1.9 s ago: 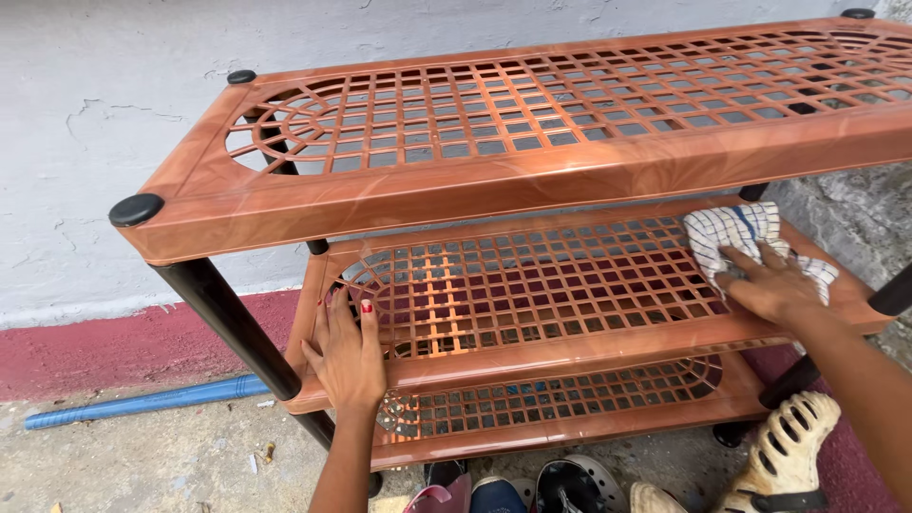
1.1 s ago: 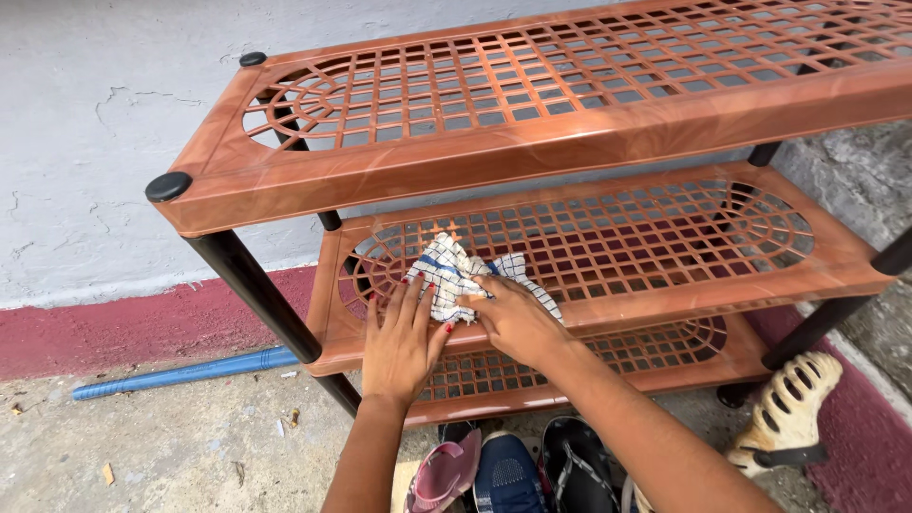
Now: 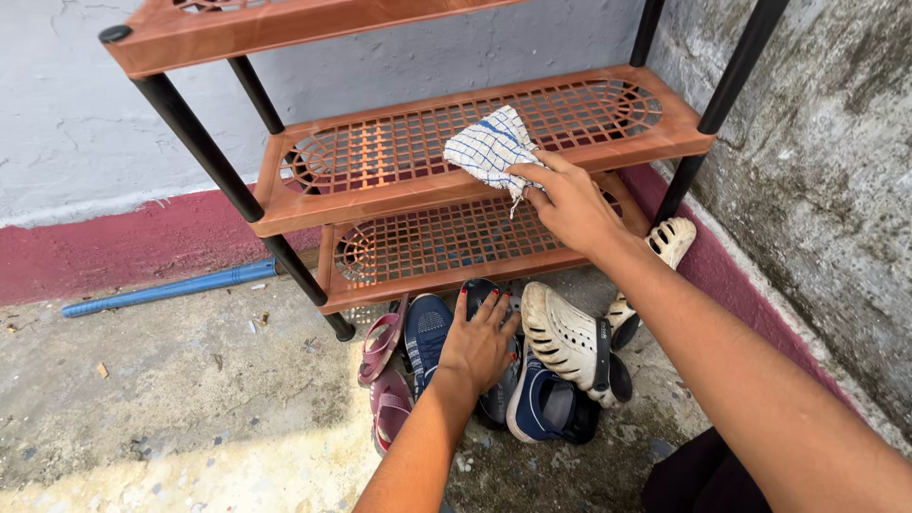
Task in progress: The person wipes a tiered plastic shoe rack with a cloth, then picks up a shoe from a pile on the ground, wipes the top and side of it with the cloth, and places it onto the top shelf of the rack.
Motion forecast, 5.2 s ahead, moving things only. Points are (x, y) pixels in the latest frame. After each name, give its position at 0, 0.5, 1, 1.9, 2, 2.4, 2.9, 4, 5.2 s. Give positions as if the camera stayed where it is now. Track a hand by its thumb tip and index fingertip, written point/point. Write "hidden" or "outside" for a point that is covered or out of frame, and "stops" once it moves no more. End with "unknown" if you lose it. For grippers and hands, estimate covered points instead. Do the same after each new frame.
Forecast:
white cloth with blue checks: (492, 151) (508, 197) (511, 192) (490, 192) (486, 194) (494, 202) (493, 207) (507, 198) (513, 203)
cream clog with dark strap: (573, 343) (573, 343) (548, 357) (509, 363) (507, 363) (507, 358) (462, 303) (479, 291) (508, 295)
left hand: (511, 354)/(517, 311) (576, 403)/(596, 369) (571, 408)/(570, 394) (497, 395)/(496, 379) (506, 412)/(503, 387) (489, 331)/(505, 332) (456, 294)/(466, 287) (480, 273)/(487, 271) (510, 272)/(517, 266)
right hand: (528, 191)/(510, 166) (543, 229)/(525, 207) (544, 226)/(528, 201) (522, 225)/(508, 199) (522, 227)/(506, 204) (528, 232)/(512, 209) (530, 241)/(513, 219) (530, 265)/(505, 220) (554, 251)/(520, 229)

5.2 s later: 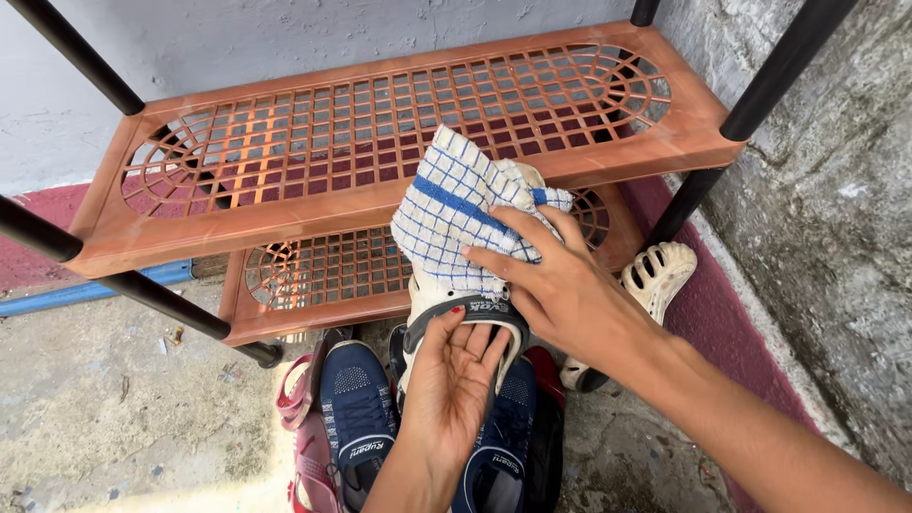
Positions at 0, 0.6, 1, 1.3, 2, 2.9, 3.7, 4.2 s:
white cloth with blue checks: (463, 214) (464, 214) (465, 219) (457, 223) (486, 181) (498, 130) (539, 200) (522, 201)
cream clog with dark strap: (467, 313) (460, 312) (458, 320) (459, 326) (492, 277) (501, 224) (489, 294) (488, 301)
left hand: (457, 310)/(471, 293) (451, 306)/(459, 287) (452, 315)/(460, 299) (444, 323)/(455, 308) (489, 278)/(500, 268) (499, 222)/(510, 221) (506, 278)/(514, 270) (486, 293)/(499, 286)
right hand: (519, 286)/(471, 254) (513, 288)/(470, 253) (515, 297)/(474, 258) (507, 300)/(464, 263) (542, 258)/(501, 222) (561, 198)/(518, 158) (580, 296)/(545, 244) (567, 298)/(529, 252)

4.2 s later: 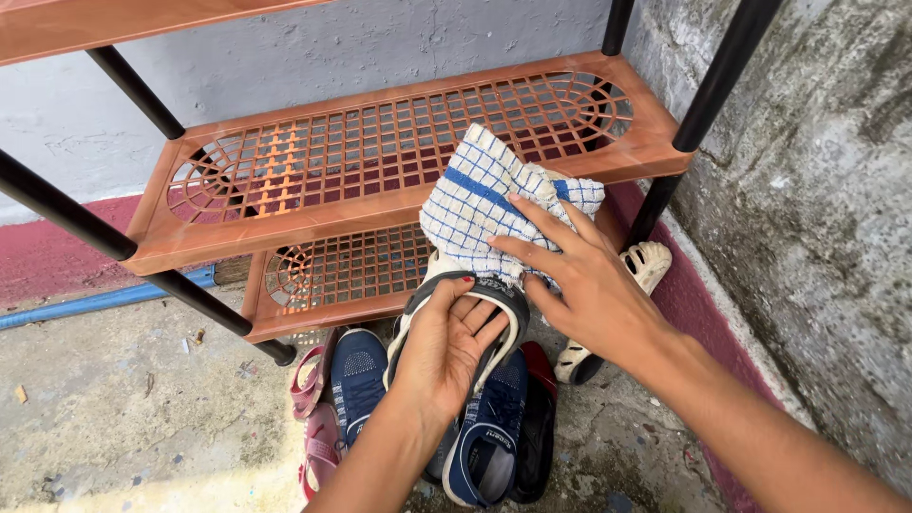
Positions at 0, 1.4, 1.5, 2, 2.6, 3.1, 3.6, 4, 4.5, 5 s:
white cloth with blue checks: (490, 204) (507, 209) (510, 209) (499, 201) (461, 240) (442, 242) (486, 245) (469, 247) (494, 224) (454, 279)
cream clog with dark strap: (467, 291) (480, 292) (484, 292) (457, 293) (427, 326) (429, 337) (461, 330) (449, 321) (463, 346) (433, 357)
left hand: (465, 283)/(476, 279) (492, 278)/(501, 266) (490, 281)/(500, 269) (465, 260)/(487, 251) (437, 297)/(459, 295) (417, 309)/(454, 285) (461, 310)/(499, 289) (375, 291)/(459, 261) (450, 322)/(505, 312) (468, 351)/(474, 347)
right hand: (531, 282)/(497, 245) (546, 286)/(507, 246) (545, 280)/(510, 242) (539, 283)/(506, 234) (494, 325)/(467, 287) (475, 318)/(445, 281) (522, 326)/(491, 282) (512, 336)/(482, 295) (519, 287)/(494, 252) (524, 338)/(474, 306)

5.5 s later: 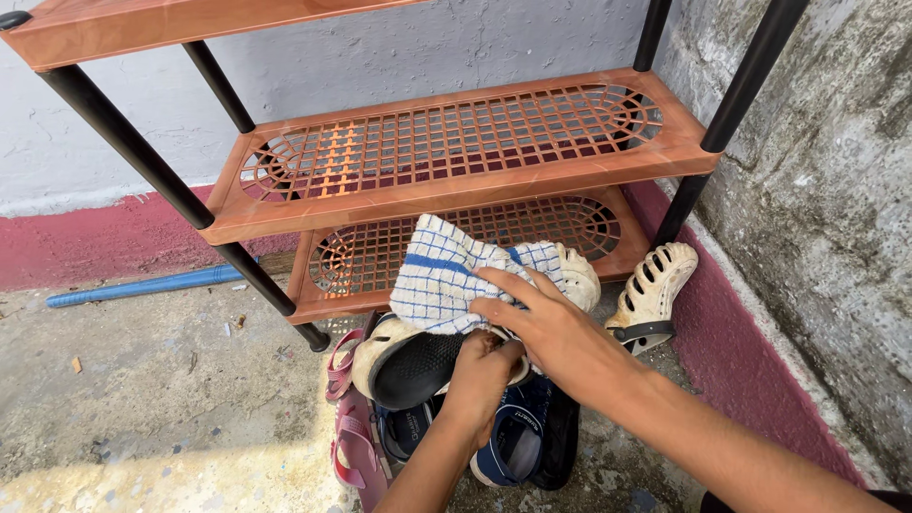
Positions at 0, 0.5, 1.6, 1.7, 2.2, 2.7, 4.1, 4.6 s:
white cloth with blue checks: (456, 279) (553, 230) (513, 204) (504, 214) (508, 251) (547, 265) (494, 300) (539, 258)
cream clog with dark strap: (470, 328) (466, 306) (465, 301) (463, 301) (473, 318) (484, 329) (501, 338) (485, 338)
left hand: (522, 343)/(530, 341) (513, 319)/(517, 311) (470, 291)/(481, 281) (467, 289)/(482, 280) (484, 295)/(497, 291) (484, 320)/(499, 313) (534, 365)/(521, 324) (525, 360)/(527, 345)
right hand: (533, 341)/(476, 310) (576, 244)/(576, 220) (560, 263)/(518, 227) (554, 277)/(509, 246) (543, 318)/(498, 278) (595, 327)/(549, 293) (547, 343)/(498, 304) (585, 309)/(543, 269)

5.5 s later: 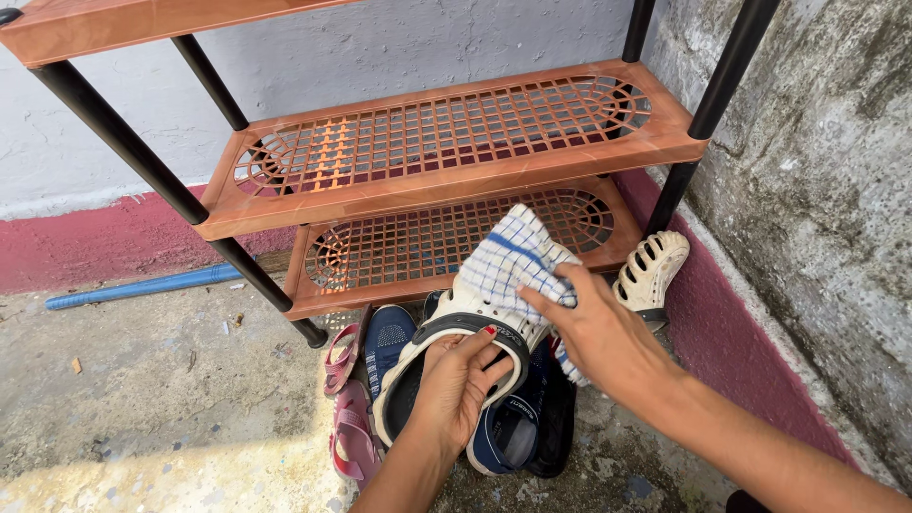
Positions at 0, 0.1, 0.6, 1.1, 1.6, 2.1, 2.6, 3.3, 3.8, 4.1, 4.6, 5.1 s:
white cloth with blue checks: (519, 268) (549, 237) (522, 269) (521, 319) (555, 291) (483, 381) (541, 287) (539, 211) (498, 240) (540, 204) (550, 196) (494, 264)
cream clog with dark strap: (473, 333) (479, 324) (466, 329) (458, 319) (472, 312) (411, 291) (402, 284) (473, 297) (455, 306) (469, 303) (465, 305) (447, 324)
left hand: (488, 329)/(495, 322) (489, 328)/(497, 319) (474, 324)/(486, 318) (446, 312)/(460, 305) (453, 310)/(469, 297) (380, 287)/(391, 268) (387, 286)/(387, 266) (484, 310)/(485, 292) (474, 307)/(466, 290) (476, 312)/(475, 293) (474, 322)/(475, 302) (511, 352)/(504, 337)
right hand: (570, 333)/(515, 291) (589, 299)/(542, 251) (560, 334)/(508, 288) (527, 360)/(515, 294) (555, 295)/(579, 228) (509, 424)/(476, 347) (580, 329)/(542, 273) (593, 273)/(545, 223) (562, 288)/(493, 266) (587, 272)/(541, 215) (603, 253)/(546, 205) (555, 311)/(491, 280)

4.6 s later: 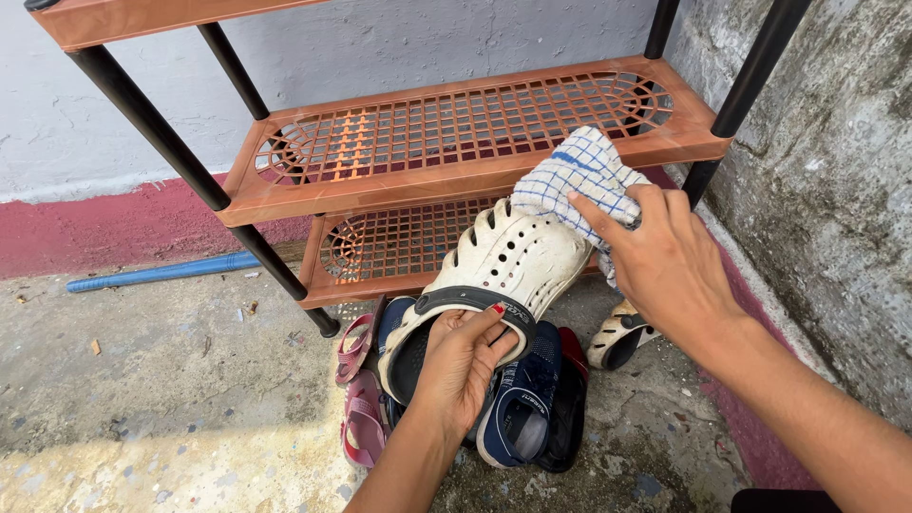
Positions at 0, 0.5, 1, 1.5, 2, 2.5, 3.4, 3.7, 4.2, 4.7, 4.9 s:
white cloth with blue checks: (577, 185) (517, 252) (535, 275) (557, 250) (527, 287) (531, 288) (553, 278) (575, 252) (544, 382) (541, 318) (541, 310)
cream clog with dark strap: (487, 292) (467, 311) (471, 328) (481, 318) (465, 327) (464, 320) (482, 316) (495, 321) (467, 324) (484, 303) (489, 323)
left hand: (496, 309)/(497, 290) (530, 342)/(523, 327) (530, 363)/(526, 350) (530, 355)/(519, 329) (508, 327)/(508, 309) (496, 317)/(501, 307) (485, 310)/(497, 303) (491, 312)/(506, 306) (441, 301)/(458, 295) (514, 317)/(517, 292) (531, 343)/(520, 304)
right hand: (629, 245)/(573, 194) (577, 301)/(515, 268) (555, 325)/(512, 278) (593, 297)/(557, 242) (558, 363)/(504, 303) (569, 351)/(517, 299) (561, 350)/(531, 271) (616, 313)/(575, 234) (546, 384)/(530, 297) (570, 354)/(527, 270) (572, 344)/(518, 262)

